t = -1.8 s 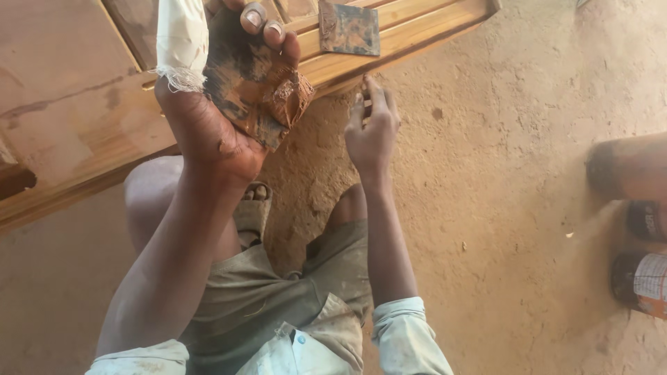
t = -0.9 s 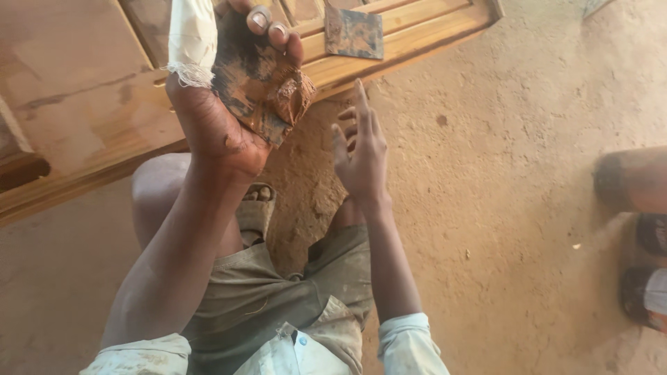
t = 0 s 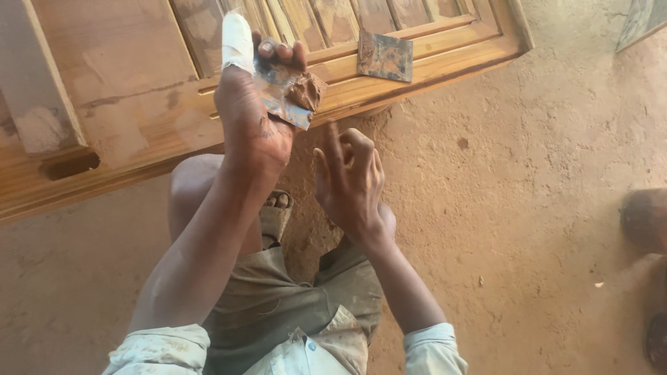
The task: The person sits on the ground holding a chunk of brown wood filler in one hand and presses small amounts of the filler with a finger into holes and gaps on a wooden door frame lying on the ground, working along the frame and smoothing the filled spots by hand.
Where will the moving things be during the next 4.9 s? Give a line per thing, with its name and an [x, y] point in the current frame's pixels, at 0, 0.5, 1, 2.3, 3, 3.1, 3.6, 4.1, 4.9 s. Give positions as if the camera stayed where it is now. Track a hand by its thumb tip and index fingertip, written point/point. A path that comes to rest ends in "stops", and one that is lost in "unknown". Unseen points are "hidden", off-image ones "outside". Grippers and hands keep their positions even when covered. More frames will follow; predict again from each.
metal scraper plate with lump of brown wood filler: [285, 87] [291, 90] [284, 87] [304, 89] [305, 94] [306, 93] [304, 94] [303, 95] [281, 100]
left hand: [239, 33]/[255, 40] [252, 39]/[272, 33] [244, 36]/[263, 33] [260, 31]/[293, 31] [254, 41]/[299, 40] [252, 40]/[299, 40] [253, 42]/[293, 42] [251, 41]/[291, 51] [223, 36]/[266, 64]
right hand: [322, 151]/[329, 119] [358, 167]/[314, 123] [293, 163]/[308, 115] [324, 186]/[342, 136] [367, 172]/[378, 122] [372, 171]/[376, 118] [348, 157]/[367, 116] [353, 158]/[360, 120] [388, 229]/[364, 219]

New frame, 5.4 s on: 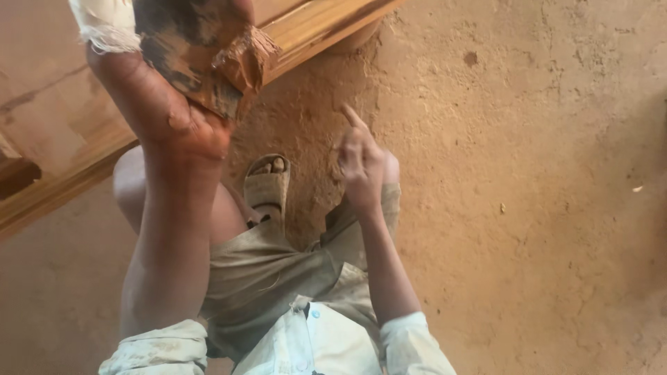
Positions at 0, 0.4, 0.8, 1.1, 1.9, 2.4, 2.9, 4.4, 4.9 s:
metal scraper plate with lump of brown wood filler: [201, 47] [209, 49] [208, 55] [203, 55] [194, 53] [200, 41] [184, 28] [212, 16] [195, 27]
left hand: outside outside/[187, 8] [123, 3]/[186, 19] outside/[176, 16] outside/[156, 12] outside outside outside outside
right hand: [351, 135]/[348, 108] [318, 82]/[340, 35] [284, 83]/[320, 42] [307, 77]/[351, 39] [315, 78]/[326, 55] [294, 108]/[306, 65] [290, 130]/[285, 92] [292, 89]/[301, 55] [245, 128]/[248, 42]

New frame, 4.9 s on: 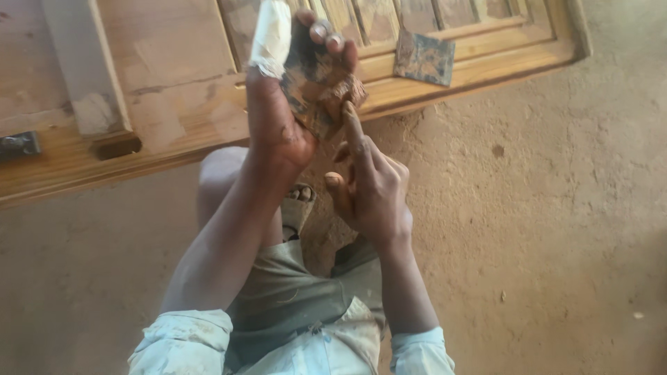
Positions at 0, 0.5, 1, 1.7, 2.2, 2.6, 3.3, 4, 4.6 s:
metal scraper plate with lump of brown wood filler: [316, 81] [308, 89] [314, 92] [316, 95] [302, 89] [278, 94] [295, 91] [322, 74] [300, 79]
left hand: [272, 21]/[306, 19] [263, 40]/[299, 46] [265, 50]/[284, 44] [259, 52]/[290, 49] [237, 61]/[267, 45] [229, 56]/[267, 43] [234, 46]/[274, 37] [274, 17]/[304, 6] [250, 36]/[287, 39]
right hand: [324, 163]/[351, 103] [364, 171]/[374, 141] [362, 139]/[380, 114] [364, 151]/[384, 123] [368, 144]/[410, 117] [361, 148]/[396, 127] [339, 152]/[347, 126] [353, 175]/[360, 151] [328, 143]/[372, 115]

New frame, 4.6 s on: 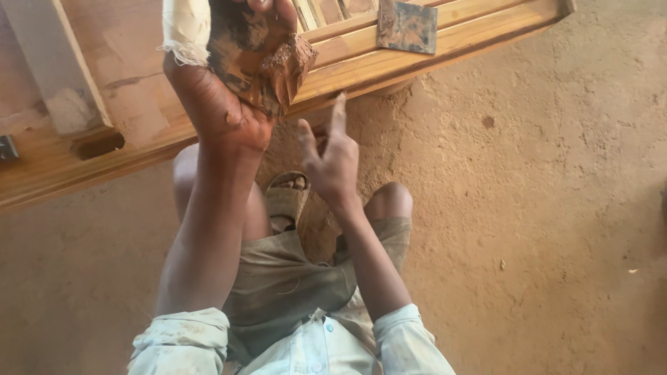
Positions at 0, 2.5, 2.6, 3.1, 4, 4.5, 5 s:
metal scraper plate with lump of brown wood filler: [255, 52] hidden [145, 117] [101, 149] [88, 154] stops
left hand: [192, 7]/[234, 8] [120, 64]/[161, 61] [87, 76]/[132, 71] [14, 124]/[65, 110] outside/[51, 123] outside/[48, 121] outside/[60, 124]
right hand: [301, 123]/[345, 89] [284, 195]/[289, 168] [300, 180]/[311, 146] [313, 117]/[348, 85] [321, 114]/[338, 85] [354, 102]/[324, 92] [309, 130]/[337, 90]

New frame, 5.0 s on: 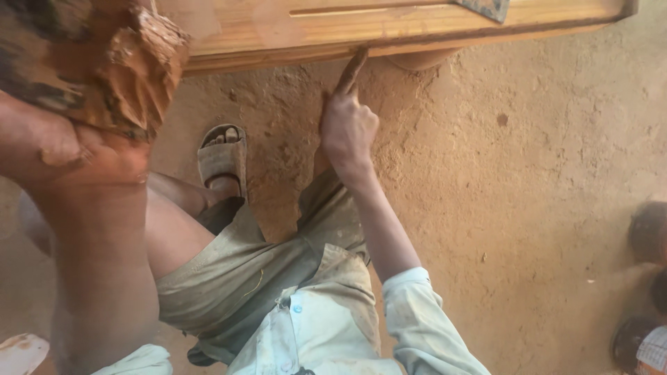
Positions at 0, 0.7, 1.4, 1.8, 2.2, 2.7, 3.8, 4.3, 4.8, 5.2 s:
metal scraper plate with lump of brown wood filler: [83, 52] [86, 54] [88, 60] [87, 60] [134, 37] [179, 49] [120, 51] [103, 45] [166, 35] [142, 44]
left hand: outside/[52, 4] outside/[66, 11] outside/[55, 12] outside/[61, 10] outside outside outside outside/[74, 10] outside outside
right hand: [326, 94]/[368, 54] [334, 83]/[353, 54] [420, 55]/[429, 47] [321, 73]/[334, 56] [294, 124]/[306, 74] [247, 167]/[235, 125] [343, 71]/[393, 47] [287, 80]/[316, 73] [235, 135]/[241, 63] [293, 109]/[320, 69]

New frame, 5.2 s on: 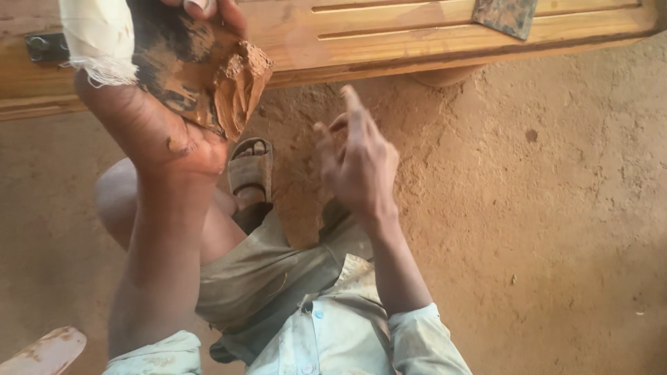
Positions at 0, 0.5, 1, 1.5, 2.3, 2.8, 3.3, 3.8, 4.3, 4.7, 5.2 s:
metal scraper plate with lump of brown wood filler: [193, 65] [188, 65] [180, 68] [172, 67] [183, 69] [217, 47] [204, 57] [200, 65] [192, 62] [189, 61] [179, 66]
left hand: [91, 13]/[153, 20] [80, 28]/[140, 26] [70, 43]/[128, 34] [66, 51]/[124, 38] [64, 32]/[121, 16] outside outside/[170, 1] [99, 11]/[162, 15] [78, 12]/outside [88, 27]/[133, 15] [78, 30]/[150, 15]
right hand: [320, 124]/[348, 86] [332, 95]/[376, 66] [358, 98]/[405, 72] [343, 112]/[369, 79] [327, 98]/[365, 68] [289, 134]/[299, 79] [312, 136]/[330, 93] [283, 99]/[334, 66] [325, 101]/[367, 69] [318, 112]/[343, 86] [305, 85]/[321, 82]

